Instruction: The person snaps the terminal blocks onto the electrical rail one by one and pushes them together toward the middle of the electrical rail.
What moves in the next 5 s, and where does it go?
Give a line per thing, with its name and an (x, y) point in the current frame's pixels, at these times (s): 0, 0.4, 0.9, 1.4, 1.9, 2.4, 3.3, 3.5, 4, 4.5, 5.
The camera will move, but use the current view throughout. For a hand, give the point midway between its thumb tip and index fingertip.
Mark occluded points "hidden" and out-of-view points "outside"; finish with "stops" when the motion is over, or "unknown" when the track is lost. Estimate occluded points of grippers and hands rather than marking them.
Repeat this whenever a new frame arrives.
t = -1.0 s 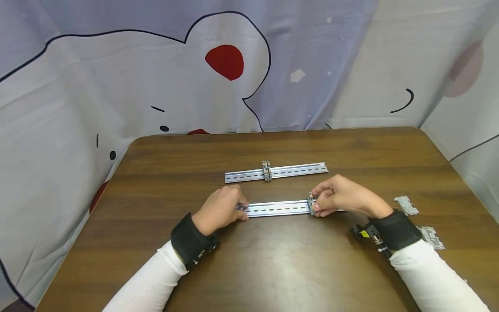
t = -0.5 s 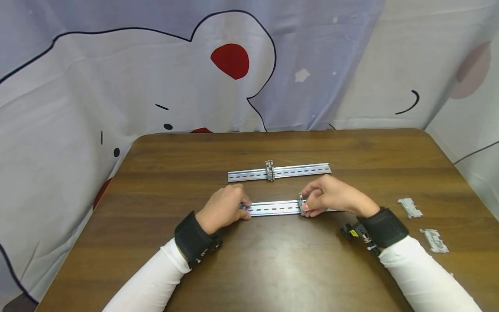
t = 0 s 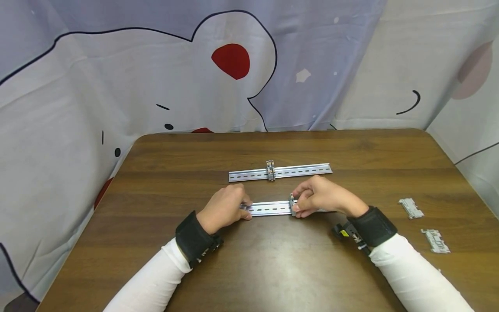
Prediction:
gray terminal block: (292, 205) (285, 205) (279, 206) stops
right hand: (290, 202) (283, 203) (278, 203) (275, 203) (280, 201) (297, 197) (327, 196) (336, 192) (359, 186) (379, 183) (394, 186)

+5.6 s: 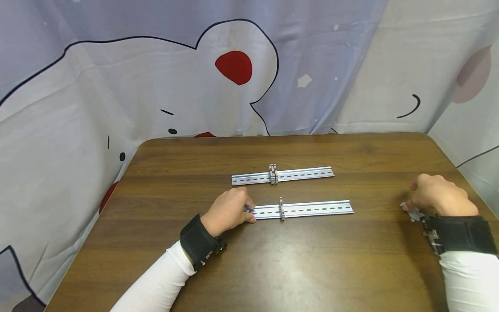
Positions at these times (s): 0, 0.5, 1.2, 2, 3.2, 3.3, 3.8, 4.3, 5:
gray terminal block: (412, 211) (412, 210) (408, 204) (403, 202) (375, 201) (372, 202) (362, 205) (353, 205) (351, 205)
right hand: (402, 196) (403, 206) (399, 201) (399, 200) (370, 197) (367, 199) (358, 203) (351, 200) (352, 198)

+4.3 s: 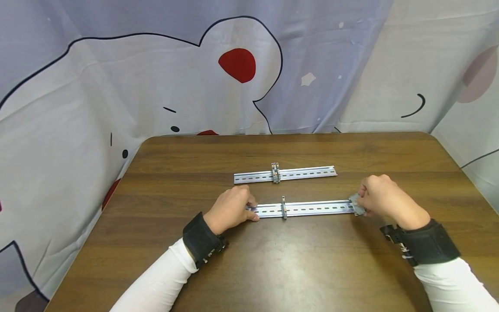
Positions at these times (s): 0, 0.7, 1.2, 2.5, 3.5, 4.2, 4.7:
gray terminal block: (356, 205) (354, 204) (354, 204) (354, 203) (349, 204) (339, 204) (333, 204)
right hand: (353, 200) (355, 198) (354, 197) (352, 202) (347, 202) (339, 202) (332, 203)

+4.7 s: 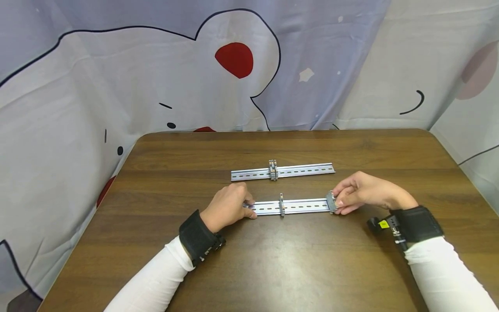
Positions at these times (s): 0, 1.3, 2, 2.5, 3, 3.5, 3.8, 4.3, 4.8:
gray terminal block: (331, 202) (318, 203) (311, 203) (310, 204) (306, 204) (298, 204) (294, 205) (286, 204) (285, 204)
right hand: (330, 200) (317, 201) (311, 200) (309, 200) (305, 200) (298, 200) (293, 201) (285, 202) (284, 203)

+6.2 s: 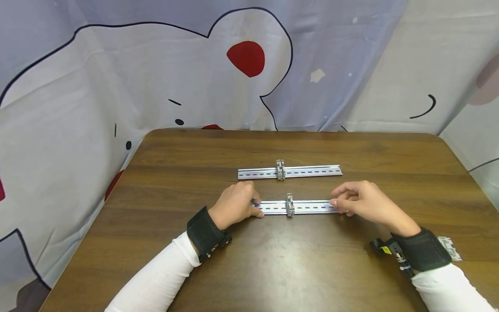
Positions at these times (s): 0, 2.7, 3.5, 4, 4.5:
gray terminal block: (449, 248) hidden (404, 204) (392, 207) (373, 209)

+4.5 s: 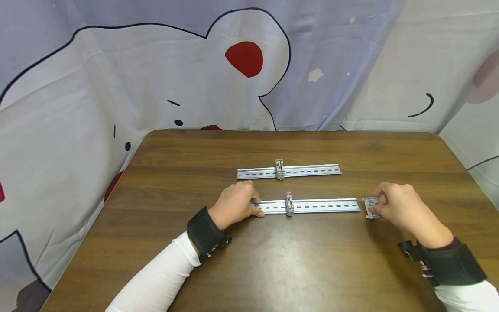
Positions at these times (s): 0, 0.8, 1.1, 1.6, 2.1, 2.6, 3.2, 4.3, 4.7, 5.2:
gray terminal block: (372, 207) (359, 203) (358, 203) (357, 202) (359, 202) (359, 203) (358, 203) (337, 202) (332, 203) (327, 203)
right hand: (366, 202) (357, 196) (356, 195) (354, 196) (354, 196) (351, 195) (357, 200) (336, 200) (331, 200) (325, 201)

